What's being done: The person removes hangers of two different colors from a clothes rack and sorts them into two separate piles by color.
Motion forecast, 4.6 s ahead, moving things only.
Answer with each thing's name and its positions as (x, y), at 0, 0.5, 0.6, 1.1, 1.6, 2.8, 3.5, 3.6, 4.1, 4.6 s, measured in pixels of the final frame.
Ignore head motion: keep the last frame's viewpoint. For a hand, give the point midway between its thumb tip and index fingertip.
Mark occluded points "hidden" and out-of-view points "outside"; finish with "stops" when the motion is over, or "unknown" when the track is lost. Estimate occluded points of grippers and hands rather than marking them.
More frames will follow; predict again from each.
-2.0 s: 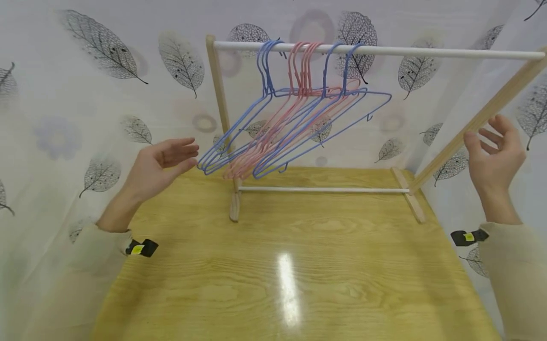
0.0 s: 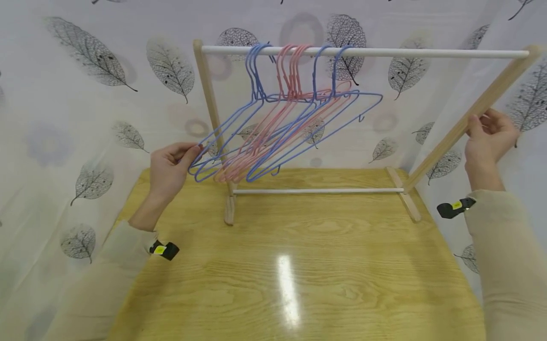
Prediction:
blue wire hanger: (250, 118) (240, 114) (235, 114) (206, 126) (201, 124) (187, 180) (222, 212) (224, 215) (237, 246) (238, 260)
left hand: (201, 147) (187, 140) (181, 140) (150, 153) (142, 152) (137, 213) (170, 238) (173, 240) (183, 254) (185, 258)

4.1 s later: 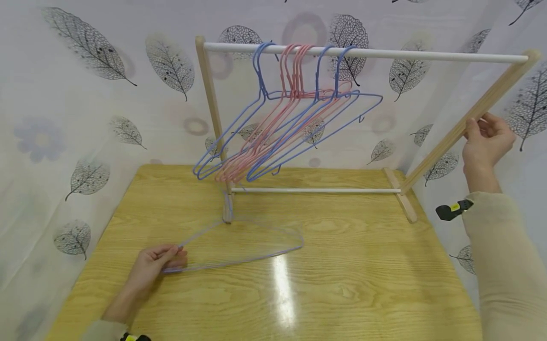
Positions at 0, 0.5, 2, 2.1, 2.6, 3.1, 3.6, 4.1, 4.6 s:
blue wire hanger: (235, 242) (235, 257) stops
blue wire hanger: (256, 119) (256, 119) (256, 119) (256, 119) (256, 119) (257, 121) (256, 120) (249, 114) (233, 110)
left hand: (181, 250) (183, 254) (184, 184) (187, 178) (203, 159) (215, 152) (214, 148) (199, 139) (178, 134)

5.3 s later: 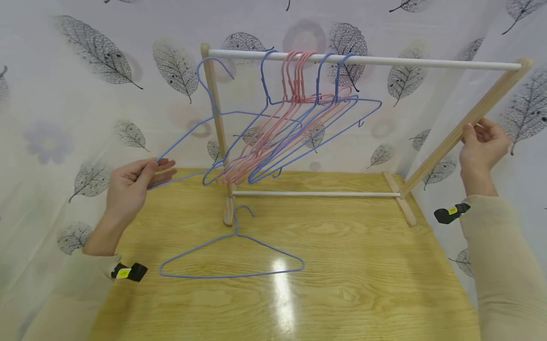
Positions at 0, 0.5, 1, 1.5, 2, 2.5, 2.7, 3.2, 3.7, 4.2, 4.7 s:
blue wire hanger: (218, 140) (200, 148) (202, 166) (214, 186) (220, 208) (235, 236) (239, 246) (239, 254) stops
left hand: (163, 161) (149, 173) (151, 191) (163, 208) (168, 230) (183, 243) (188, 247) (191, 249) (187, 236) (193, 198) (213, 177)

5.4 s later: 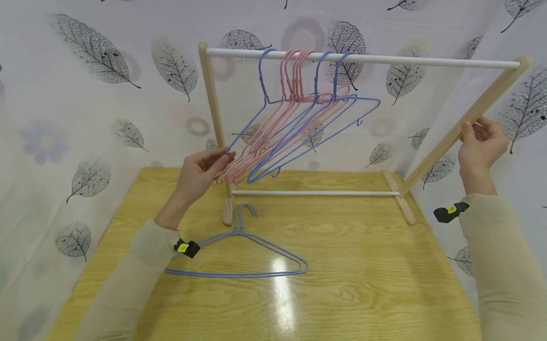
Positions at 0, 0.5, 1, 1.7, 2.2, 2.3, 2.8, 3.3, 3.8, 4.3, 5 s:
blue notched wire hanger: (262, 126) (263, 126) (258, 121) (232, 140) (227, 176) (229, 184) (239, 220) (240, 246) (237, 253) stops
left hand: (228, 156) (231, 153) (221, 147) (188, 165) (183, 193) (184, 199) (192, 224) (193, 243) (191, 251) (190, 221) (218, 174)

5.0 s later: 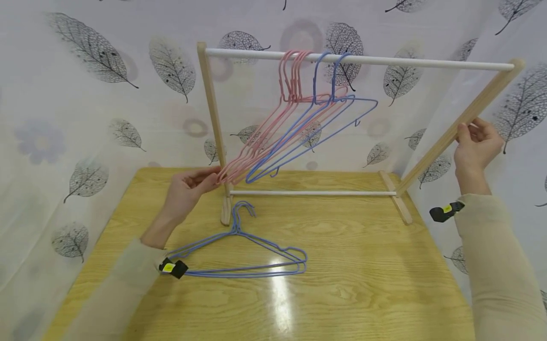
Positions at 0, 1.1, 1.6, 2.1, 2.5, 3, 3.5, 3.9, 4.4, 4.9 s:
pink notched wire hanger: (273, 126) (275, 125) (260, 118) (234, 123) (226, 147) (249, 189) (293, 219) (330, 235) (359, 247) (367, 251)
left hand: (217, 174) (241, 152) (223, 149) (198, 158) (191, 180) (214, 217) (255, 235) (292, 244) (322, 248) (336, 252)

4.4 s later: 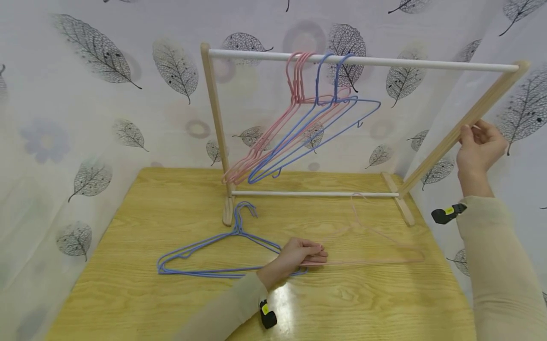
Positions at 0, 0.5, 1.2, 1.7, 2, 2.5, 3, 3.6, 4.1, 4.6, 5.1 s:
pink notched wire hanger: (361, 248) (369, 252) stops
pink wire hanger: (284, 128) (284, 128) (284, 128) (284, 128) (284, 128) (284, 128) (283, 128) (282, 128) (275, 128) (267, 127) (265, 126)
left hand: (324, 249) (338, 253) (330, 240) (289, 225) (261, 213) (231, 185) (236, 177) (237, 176) (219, 167) (205, 165) (199, 162)

